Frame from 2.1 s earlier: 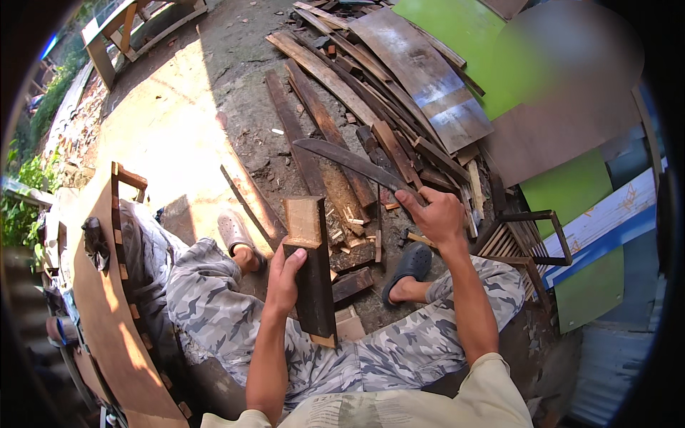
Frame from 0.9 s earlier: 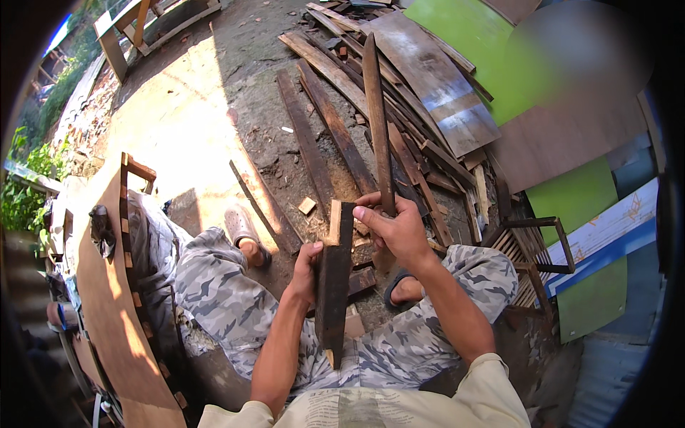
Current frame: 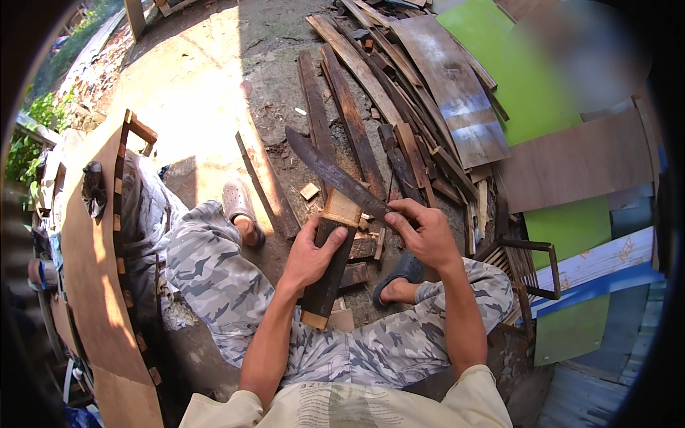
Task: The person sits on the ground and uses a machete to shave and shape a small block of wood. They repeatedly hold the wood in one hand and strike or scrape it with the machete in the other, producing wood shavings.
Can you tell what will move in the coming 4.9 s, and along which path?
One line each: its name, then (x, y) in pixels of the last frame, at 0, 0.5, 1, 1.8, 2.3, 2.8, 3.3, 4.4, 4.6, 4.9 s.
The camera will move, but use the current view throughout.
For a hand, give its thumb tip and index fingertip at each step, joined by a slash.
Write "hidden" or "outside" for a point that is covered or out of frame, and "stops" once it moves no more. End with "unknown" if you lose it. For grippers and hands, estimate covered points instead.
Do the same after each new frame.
machete with dark blade: (350, 188) (346, 190) (352, 175) (361, 182) (369, 186) (360, 205) (353, 209) (344, 215) (354, 196) (353, 204)
dark wooden block with pale notched ends: (329, 260) (330, 257) (327, 254) (328, 252) (329, 255) (326, 256) (322, 255) stops
left hand: (344, 228)/(333, 213) (353, 235)/(333, 216) (357, 242)/(328, 218) (358, 244)/(333, 220) (358, 246)/(334, 223) (352, 247)/(332, 225) (351, 245)/(330, 223) stops
right hand: (390, 214)/(390, 204) (384, 218)/(388, 208) (384, 217)/(389, 206) (395, 231)/(401, 222) (396, 232)/(402, 225) (392, 232)/(399, 227) (387, 233)/(394, 228) (382, 237)/(389, 230) (386, 227)/(394, 221) (387, 229)/(393, 224)

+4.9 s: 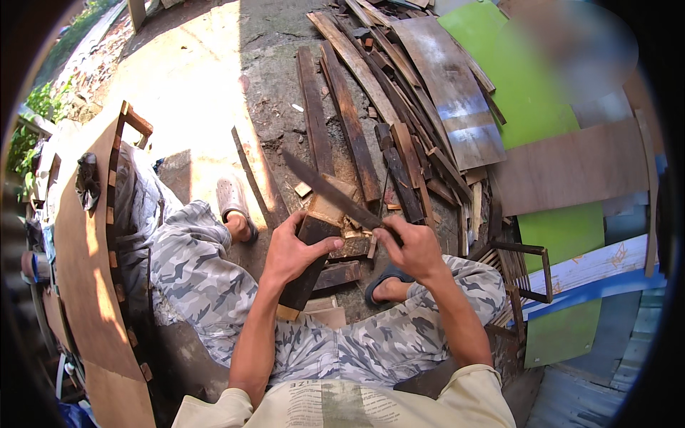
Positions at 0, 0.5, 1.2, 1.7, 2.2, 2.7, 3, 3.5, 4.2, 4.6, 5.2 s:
machete with dark blade: (345, 203) (356, 176) (339, 206) (367, 173) (347, 193) (343, 200) (341, 200) (341, 204) (344, 194) (346, 200) (349, 195)

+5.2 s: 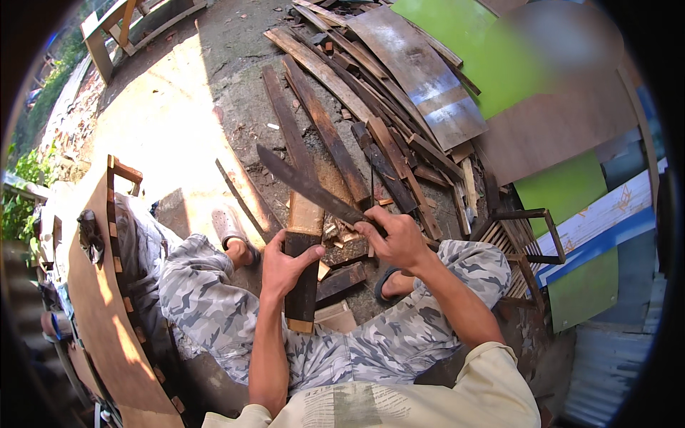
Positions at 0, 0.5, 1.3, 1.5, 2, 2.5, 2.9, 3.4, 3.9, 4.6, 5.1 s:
machete with dark blade: (327, 201) (323, 213) (340, 189) (320, 219) (314, 228) (326, 208) (309, 233) (311, 231) (313, 229) (317, 228) (338, 192)
right hand: (355, 230)/(368, 227) (356, 228)/(363, 223) (370, 219)/(375, 211) (358, 236)/(362, 225) (353, 239)/(363, 234) (360, 235)/(361, 218) (358, 248)/(347, 234) (355, 246)/(345, 232) (354, 247)/(346, 231) (352, 247)/(348, 231) (367, 224)/(366, 211)

